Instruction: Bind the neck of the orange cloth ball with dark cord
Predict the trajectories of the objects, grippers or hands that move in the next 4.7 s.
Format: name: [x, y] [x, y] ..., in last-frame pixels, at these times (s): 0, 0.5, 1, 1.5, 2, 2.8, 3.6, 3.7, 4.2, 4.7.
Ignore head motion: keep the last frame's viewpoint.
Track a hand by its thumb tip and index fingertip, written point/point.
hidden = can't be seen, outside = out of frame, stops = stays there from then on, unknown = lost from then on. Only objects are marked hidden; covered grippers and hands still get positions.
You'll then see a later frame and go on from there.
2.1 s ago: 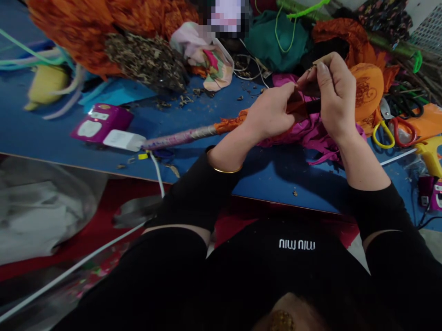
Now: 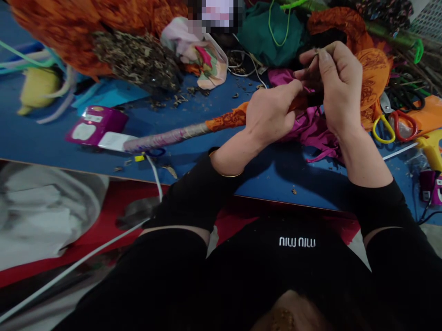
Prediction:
stick with orange cloth ball head: [297, 104] [285, 99] [272, 77] [267, 73] [279, 77] [282, 85] [290, 78] [287, 81] [284, 82] [283, 85]
dark cord: [316, 97] [313, 95] [310, 68] [305, 55] [309, 60] [323, 68] [317, 71] [312, 74] stops
left hand: [290, 110]/[302, 96] [292, 108]/[298, 94] [283, 89]/[286, 75] [280, 81]/[284, 72] [288, 87]/[293, 69] [274, 109]/[271, 99] [296, 99]/[289, 94] [286, 103]/[282, 100] [302, 92]/[286, 97] [287, 96]/[282, 94]
right hand: [315, 46]/[313, 67] [388, 47]/[390, 53] [301, 92]/[308, 87] [284, 107]/[283, 112] [333, 34]/[309, 91] [307, 66]/[306, 73] [301, 68]/[302, 73] [297, 70]/[299, 79] stops

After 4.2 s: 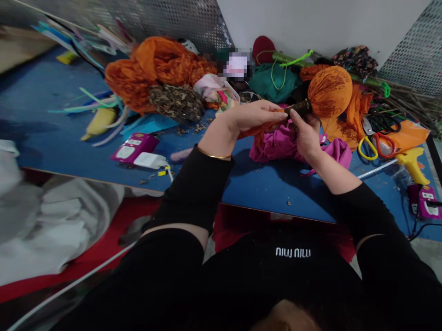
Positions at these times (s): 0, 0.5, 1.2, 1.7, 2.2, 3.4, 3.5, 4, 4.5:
stick with orange cloth ball head: [278, 115] [278, 116] [276, 118] [277, 119] [279, 116] [281, 112] [282, 114] [283, 124] [284, 128]
dark cord: [299, 109] [300, 109] [299, 108] [298, 110] [299, 108] [292, 104] [292, 105] [290, 119] [296, 123]
left hand: [291, 121]/[280, 125] [281, 124]/[278, 122] [282, 126]/[279, 120] [275, 126]/[282, 111] [278, 120]/[278, 108] [279, 119]/[282, 105] [280, 120]/[282, 109] [283, 129]/[286, 125] [283, 134]/[287, 130]
right hand: [287, 105]/[291, 112] [289, 105]/[293, 110] [287, 106]/[290, 111] [287, 107]/[287, 112] [290, 105]/[290, 110] [297, 93]/[293, 120] [295, 95]/[292, 120] [293, 95]/[290, 113] [290, 94]/[288, 106]

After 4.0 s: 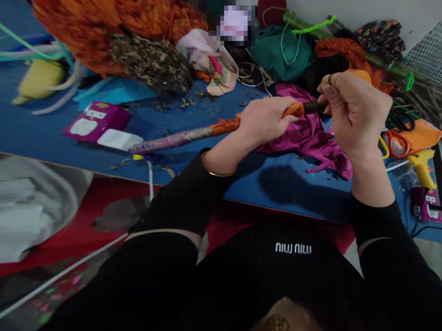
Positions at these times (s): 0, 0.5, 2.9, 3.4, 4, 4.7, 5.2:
stick with orange cloth ball head: [294, 110] [294, 115] [279, 92] [285, 98] [287, 104] [291, 112] [296, 116]
dark cord: [314, 107] [317, 112] [311, 83] [314, 90] [306, 97] [314, 111] [315, 114]
left hand: [294, 117]/[296, 112] [293, 122]/[296, 118] [281, 102]/[288, 84] [287, 108]/[295, 93] [291, 112]/[295, 103] [297, 120]/[299, 110] [290, 120]/[296, 108]
right hand: [325, 75]/[315, 99] [316, 73]/[312, 89] [285, 105]/[287, 113] [307, 96]/[292, 115] [310, 90]/[293, 115] [326, 76]/[310, 100] [328, 76]/[317, 97]

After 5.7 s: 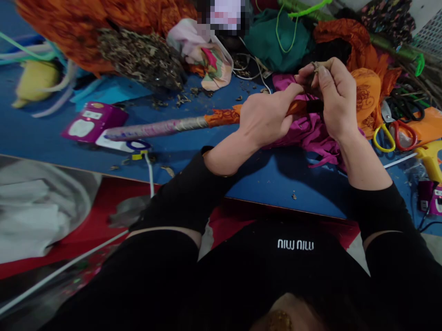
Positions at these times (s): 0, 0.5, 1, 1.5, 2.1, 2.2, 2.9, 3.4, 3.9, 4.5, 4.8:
stick with orange cloth ball head: [296, 109] [294, 106] [284, 103] [276, 85] [283, 89] [285, 89] [291, 90] [283, 87] [289, 100] [296, 114] [301, 119]
dark cord: [314, 106] [316, 101] [314, 102] [312, 74] [311, 76] [311, 77] [314, 77] [306, 75] [307, 96] [314, 112] [316, 117]
left hand: [290, 115]/[299, 92] [290, 109]/[296, 97] [285, 109]/[293, 94] [281, 94]/[289, 74] [282, 97]/[295, 75] [285, 99]/[295, 76] [288, 97]/[295, 79] [284, 94]/[284, 83] [287, 107]/[293, 99] [293, 119]/[295, 113] [296, 124]/[297, 114]
right hand: [323, 61]/[316, 85] [313, 56]/[315, 83] [391, 42]/[385, 61] [284, 103]/[288, 100] [288, 96]/[287, 120] [285, 102]/[288, 129] [301, 90]/[292, 114] [311, 75]/[316, 104] [341, 42]/[325, 87] [326, 49]/[317, 85] [332, 35]/[323, 77]

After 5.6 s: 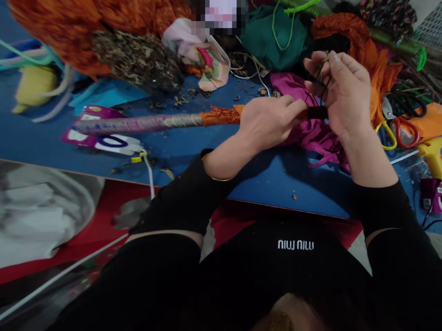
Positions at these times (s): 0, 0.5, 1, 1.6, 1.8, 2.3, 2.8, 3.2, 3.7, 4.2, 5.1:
stick with orange cloth ball head: [298, 113] [282, 101] [273, 84] [283, 88] [284, 88] [289, 95] [289, 100] [291, 106] [297, 113] [298, 113] [274, 92]
dark cord: [317, 110] [310, 99] [309, 91] [308, 75] [312, 72] [313, 82] [302, 92] [311, 100] [314, 111] [315, 110] [309, 88]
left hand: [296, 115]/[300, 108] [282, 107]/[292, 90] [277, 90]/[288, 70] [281, 94]/[291, 77] [286, 96]/[289, 78] [288, 100]/[293, 90] [290, 107]/[292, 97] [294, 113]/[294, 102] [291, 119]/[294, 107] [294, 118]/[302, 108] [285, 98]/[287, 87]
right hand: [325, 35]/[328, 73] [384, 40]/[387, 59] unknown

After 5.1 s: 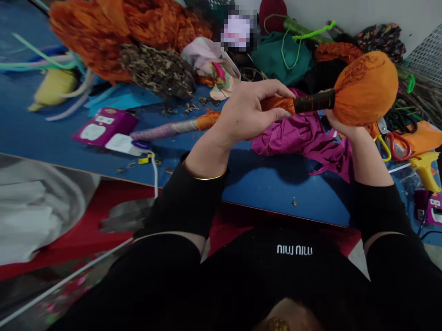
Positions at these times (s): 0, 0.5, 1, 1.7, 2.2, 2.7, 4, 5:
stick with orange cloth ball head: [280, 106] [285, 106] [289, 106] [289, 111] [292, 119] [298, 122] [298, 89] [307, 83]
dark cord: [313, 104] [309, 89] [315, 99] [305, 110] [311, 118] [315, 120] [330, 88] [343, 54]

